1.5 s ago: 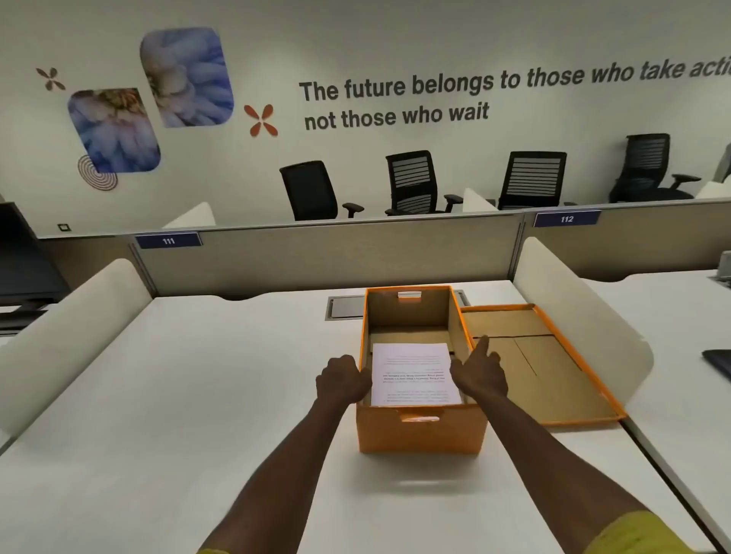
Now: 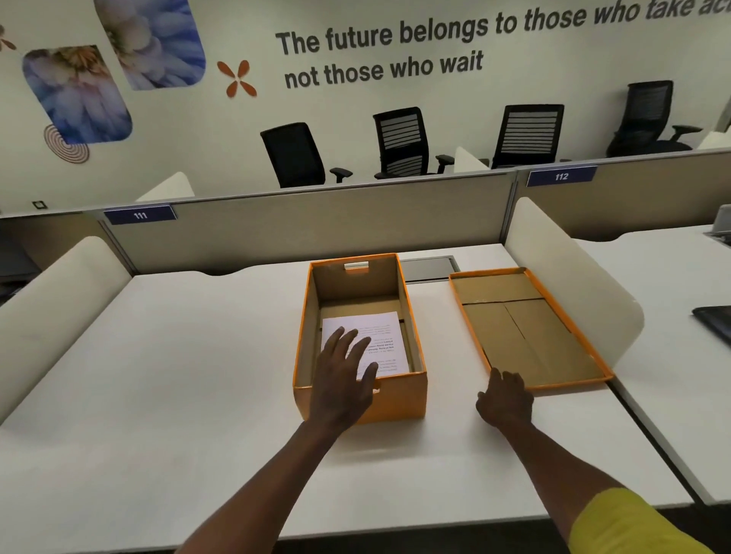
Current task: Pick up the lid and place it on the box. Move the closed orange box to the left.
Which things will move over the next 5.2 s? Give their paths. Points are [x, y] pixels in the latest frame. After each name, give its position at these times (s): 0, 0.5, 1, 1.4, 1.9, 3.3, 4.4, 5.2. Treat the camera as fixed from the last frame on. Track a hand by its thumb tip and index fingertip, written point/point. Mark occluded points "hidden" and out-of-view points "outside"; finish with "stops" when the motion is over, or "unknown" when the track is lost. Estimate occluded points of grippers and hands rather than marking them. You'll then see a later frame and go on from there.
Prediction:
orange box lid: [525, 328] [524, 342] [505, 350] [479, 351] [446, 310] [334, 279] [349, 316] [353, 310]
left hand: [375, 364]/[367, 339] [388, 364]/[381, 341] [466, 340]/[439, 340] [446, 355]/[441, 344] [393, 318]/[374, 305] [279, 262]/[264, 244] [313, 311]/[296, 299] [322, 307]/[303, 299]
right hand: [481, 392]/[494, 378] [486, 392]/[488, 391] [465, 386]/[470, 386] [504, 378]/[514, 371] [525, 348]/[515, 340] [395, 293]/[409, 291] [393, 320]/[416, 303] [395, 318]/[414, 301]

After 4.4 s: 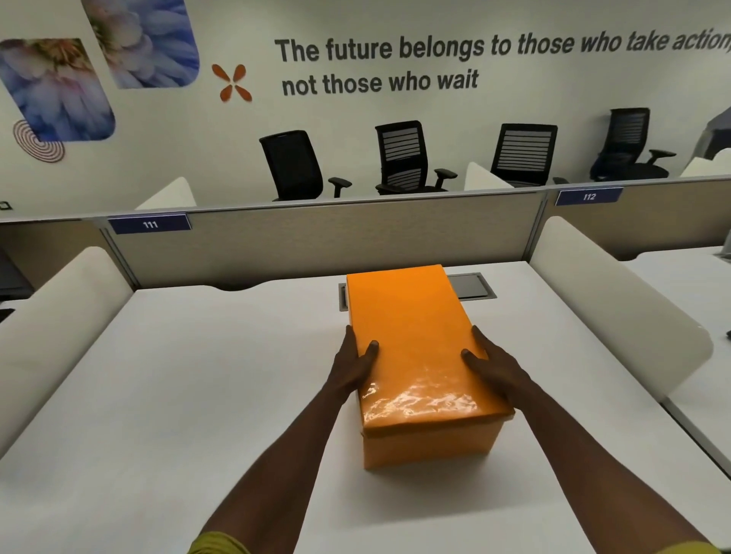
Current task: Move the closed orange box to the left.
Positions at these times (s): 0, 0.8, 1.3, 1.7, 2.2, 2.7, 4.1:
orange cardboard box: [427, 440] [427, 440] [429, 433] [429, 434] [326, 412] [161, 389] [103, 397]
orange box lid: [417, 343] [416, 338] [417, 337] [415, 338] [313, 316] [160, 302] [100, 315]
left hand: [380, 338]/[352, 323] [383, 333]/[354, 322] [369, 358]/[365, 356] [359, 370]/[363, 369] [228, 362]/[235, 345] [66, 334]/[85, 325] outside/[19, 366]
right hand: [462, 347]/[479, 327] [462, 344]/[475, 325] [486, 351]/[477, 342] [478, 356]/[467, 357] [376, 329]/[365, 332] [222, 311]/[223, 317] [151, 324]/[177, 319]

